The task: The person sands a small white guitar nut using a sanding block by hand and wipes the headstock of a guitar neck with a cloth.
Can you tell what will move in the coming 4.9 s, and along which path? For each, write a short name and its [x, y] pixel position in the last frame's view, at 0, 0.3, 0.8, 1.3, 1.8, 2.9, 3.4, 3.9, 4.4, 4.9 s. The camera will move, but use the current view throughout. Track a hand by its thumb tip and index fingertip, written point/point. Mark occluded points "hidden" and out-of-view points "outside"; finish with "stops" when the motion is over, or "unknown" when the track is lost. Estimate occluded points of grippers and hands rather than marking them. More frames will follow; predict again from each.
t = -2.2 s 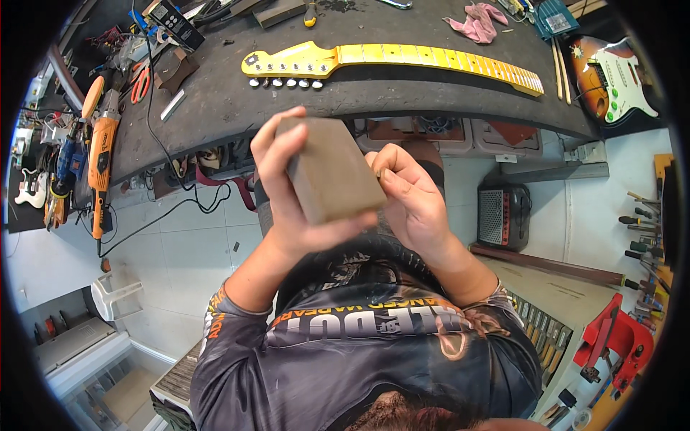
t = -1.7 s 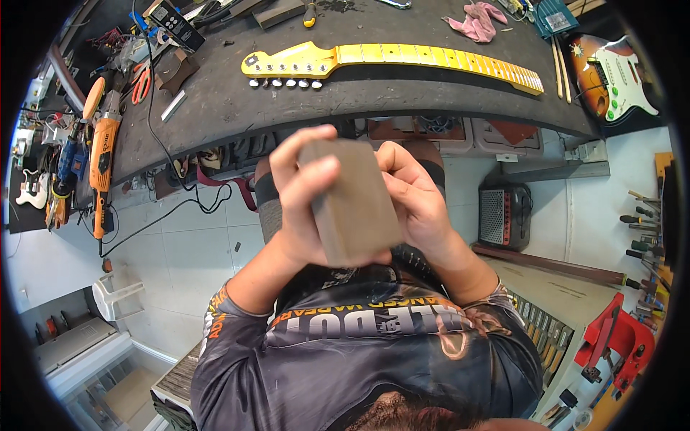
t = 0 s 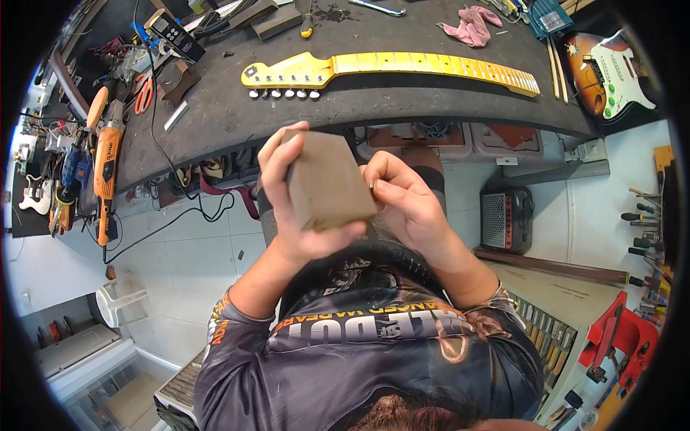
grey and yellow sanding block: [330, 181] [331, 188] [343, 194] [356, 217] [329, 177] [340, 175] [350, 212] [322, 162] [355, 195] [332, 182]
small guitar nut: [373, 189] [374, 189] [372, 185] [370, 181] [368, 177] [368, 173] [369, 173] [370, 176] [373, 174] [377, 172]
left hand: [379, 257]/[307, 151] [375, 250]/[299, 145] [377, 252]/[311, 146] [384, 264]/[324, 166] [376, 230]/[305, 131] [376, 223]/[331, 131] [381, 238]/[321, 147] [372, 203]/[303, 118] [387, 234]/[333, 133] [385, 231]/[303, 134]

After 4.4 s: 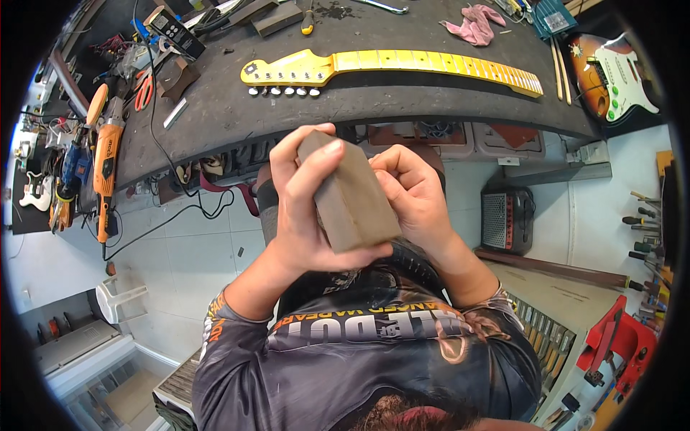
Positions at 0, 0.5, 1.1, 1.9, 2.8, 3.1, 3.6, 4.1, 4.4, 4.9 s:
grey and yellow sanding block: [353, 195] [329, 182] [341, 202] [345, 178] [350, 185] [354, 188] [324, 153] [341, 169] [346, 171] [317, 132]
left hand: [385, 235]/[330, 132] [383, 232]/[300, 134] [382, 256]/[311, 155] [376, 213]/[326, 122] [379, 218]/[333, 125] [380, 217]/[337, 124] [356, 185]/[309, 100] [368, 198]/[325, 109] [370, 196]/[332, 107] [347, 160]/[295, 89]

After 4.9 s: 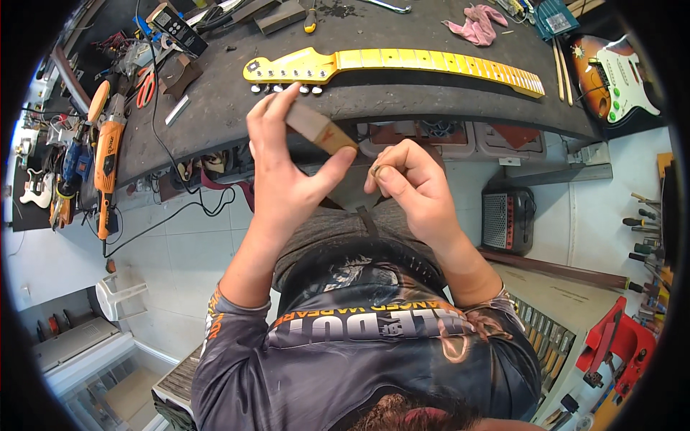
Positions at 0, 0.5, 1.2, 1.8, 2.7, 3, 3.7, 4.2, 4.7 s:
grey and yellow sanding block: [320, 129] [331, 147] [334, 155] [348, 159] [353, 167] [343, 160] [336, 166] [330, 180] [323, 187]
small guitar nut: [376, 171] [374, 175] [372, 184] [383, 168] [405, 154] [412, 150] [383, 168] [370, 174] [364, 179]
left hand: [350, 158]/[298, 86] [363, 172]/[297, 95] [369, 184]/[303, 109] [371, 193]/[327, 114] [374, 200]/[336, 121] [371, 201]/[308, 109] [340, 180]/[309, 111] [348, 185]/[330, 129] [344, 193]/[319, 149]
right hand: [378, 171]/[380, 171] [377, 176]/[379, 172] [369, 191]/[377, 179] [384, 169]/[380, 158] [409, 153]/[402, 145] [423, 151]/[409, 145] [381, 171]/[386, 161] [372, 180]/[376, 168] [365, 184]/[371, 175]

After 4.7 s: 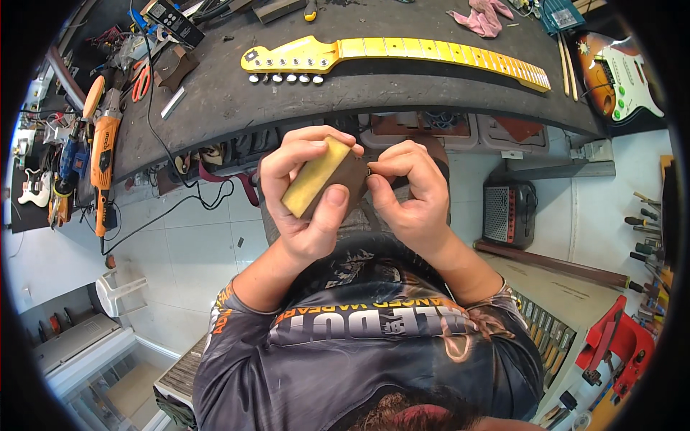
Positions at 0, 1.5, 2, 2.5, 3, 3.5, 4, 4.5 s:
grey and yellow sanding block: [327, 180] [334, 182] [336, 186] [325, 184] [316, 181] [315, 179] [316, 179] [311, 174]
left hand: [348, 186]/[323, 140] [352, 188]/[331, 146] [351, 193]/[332, 150] [336, 195]/[322, 145] [330, 193]/[315, 143] [333, 186]/[306, 141] [335, 183]/[310, 137] [318, 181]/[299, 128]

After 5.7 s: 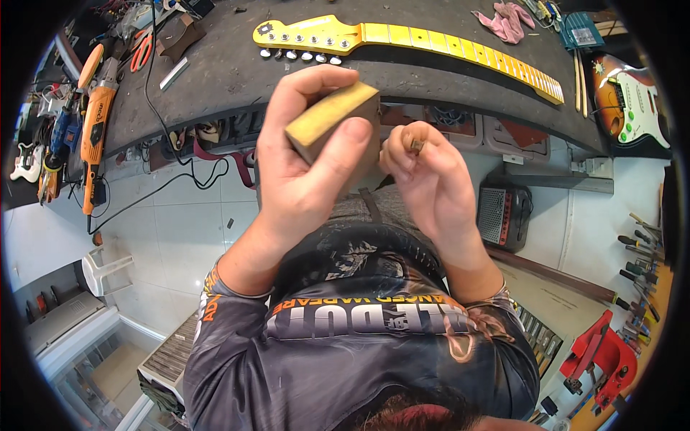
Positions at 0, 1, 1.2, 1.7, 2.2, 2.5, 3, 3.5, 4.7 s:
grey and yellow sanding block: [339, 126] [346, 154] [334, 156] [330, 158] [348, 130] [357, 133] [362, 146] [368, 155] [361, 152]
small guitar nut: [416, 145] [387, 156] [379, 159] [379, 157] [407, 149] [404, 148] [403, 147] [402, 155] [402, 164]
left hand: [355, 119]/[345, 71] [352, 156]/[347, 100] [346, 157]/[341, 100] [351, 163]/[344, 106] [387, 143]/[368, 83] [396, 151]/[379, 93] [390, 151]/[397, 126] [391, 163]/[398, 144] [396, 170]/[391, 140]
right hand: [437, 145]/[411, 146] [379, 165]/[386, 153] [378, 166]/[384, 154] [378, 165]/[385, 153] [423, 144]/[401, 144] [420, 140]/[406, 150] [413, 137]/[401, 149] [405, 146]/[406, 159] [407, 172]/[403, 155]

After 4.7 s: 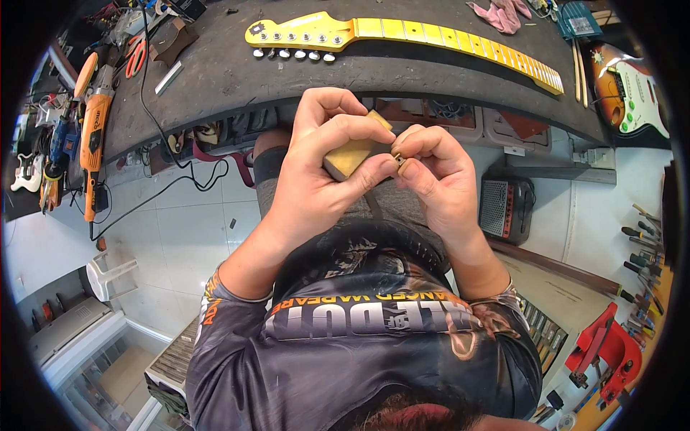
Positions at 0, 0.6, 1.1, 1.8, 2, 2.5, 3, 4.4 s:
grey and yellow sanding block: [356, 149] [357, 154] [358, 153] [350, 157] [347, 161] [348, 168] [341, 168] [353, 168]
small guitar nut: [399, 159] [409, 154] [404, 157] [392, 159] [385, 164] stops
left hand: [392, 166]/[386, 136] [394, 164]/[389, 136] [392, 157]/[386, 131] [374, 176]/[358, 116] [377, 189]/[358, 126] [376, 192]/[358, 134] [360, 191]/[346, 132] [368, 175]/[366, 138]
right hand: [404, 167]/[400, 151] [421, 151]/[399, 142] [412, 158]/[397, 142] [390, 163]/[391, 150] [382, 168]/[385, 155] [381, 169]/[388, 156] stops

